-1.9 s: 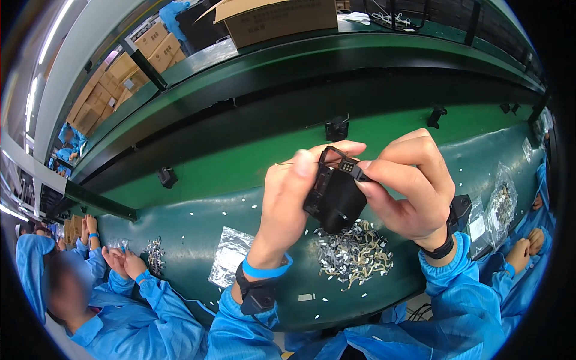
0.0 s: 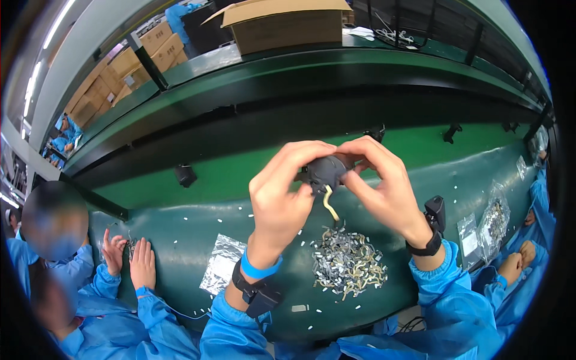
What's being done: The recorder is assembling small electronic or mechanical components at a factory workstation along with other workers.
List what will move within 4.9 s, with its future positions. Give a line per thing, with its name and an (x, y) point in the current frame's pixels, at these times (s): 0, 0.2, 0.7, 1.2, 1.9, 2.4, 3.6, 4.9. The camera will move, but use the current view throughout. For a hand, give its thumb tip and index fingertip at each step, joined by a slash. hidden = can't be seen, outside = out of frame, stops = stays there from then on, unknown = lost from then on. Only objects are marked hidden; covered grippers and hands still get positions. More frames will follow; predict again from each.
black plastic housing with flex cable: (326, 173) (364, 170) (376, 181) (326, 174) (312, 170) (335, 167) (337, 184) (330, 155)
left hand: (319, 172)/(327, 143) (350, 187)/(358, 150) (355, 195)/(362, 165) (335, 194)/(322, 149) (307, 189)/(310, 151) (323, 184)/(329, 149) (341, 204)/(344, 155) (353, 202)/(375, 174)
right hand: (345, 174)/(342, 149) (374, 155)/(369, 136) (371, 164)/(366, 142) (342, 179)/(342, 140) (338, 187)/(338, 192) (353, 185)/(358, 177) (357, 203)/(356, 192) (366, 194)/(373, 182)

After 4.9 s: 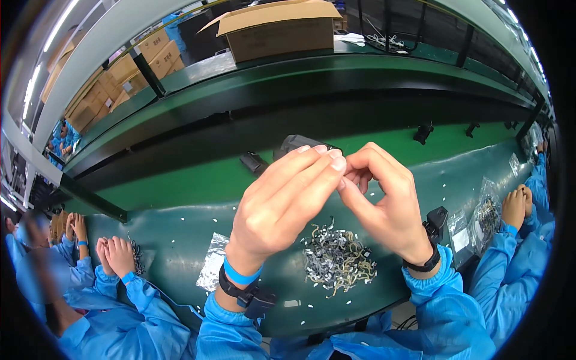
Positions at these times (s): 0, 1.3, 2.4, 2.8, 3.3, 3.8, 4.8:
black plastic housing with flex cable: (304, 149) (335, 171) (319, 176) (378, 117) (372, 139) (374, 142) (381, 150)
left hand: (327, 190)/(339, 161) (327, 199)/(254, 109) (316, 203)/(218, 111) (299, 167)/(207, 96) (255, 146)/(189, 102) (250, 161)/(242, 165) (79, 267)/(93, 242)
right hand: (339, 183)/(344, 172) (340, 206)/(339, 183) (338, 192)/(340, 136) (371, 117)/(376, 114) (376, 148)/(382, 133) (385, 152)/(379, 136) (373, 192)/(374, 187)

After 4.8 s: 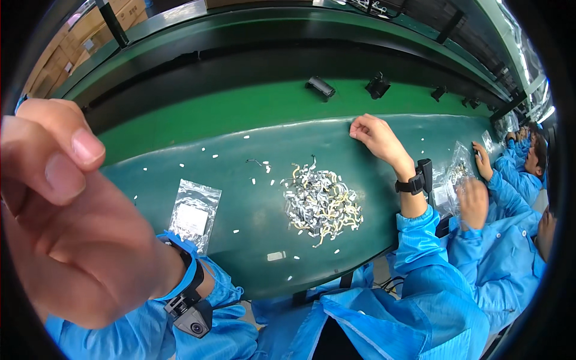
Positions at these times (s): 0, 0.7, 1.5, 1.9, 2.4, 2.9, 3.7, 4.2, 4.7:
right hand: (355, 135)/(356, 131) (317, 166)/(315, 161) (338, 138)/(338, 137) (328, 133)/(328, 130) (325, 136)/(324, 133) (329, 140)/(324, 134) (326, 146)/(325, 147) stops

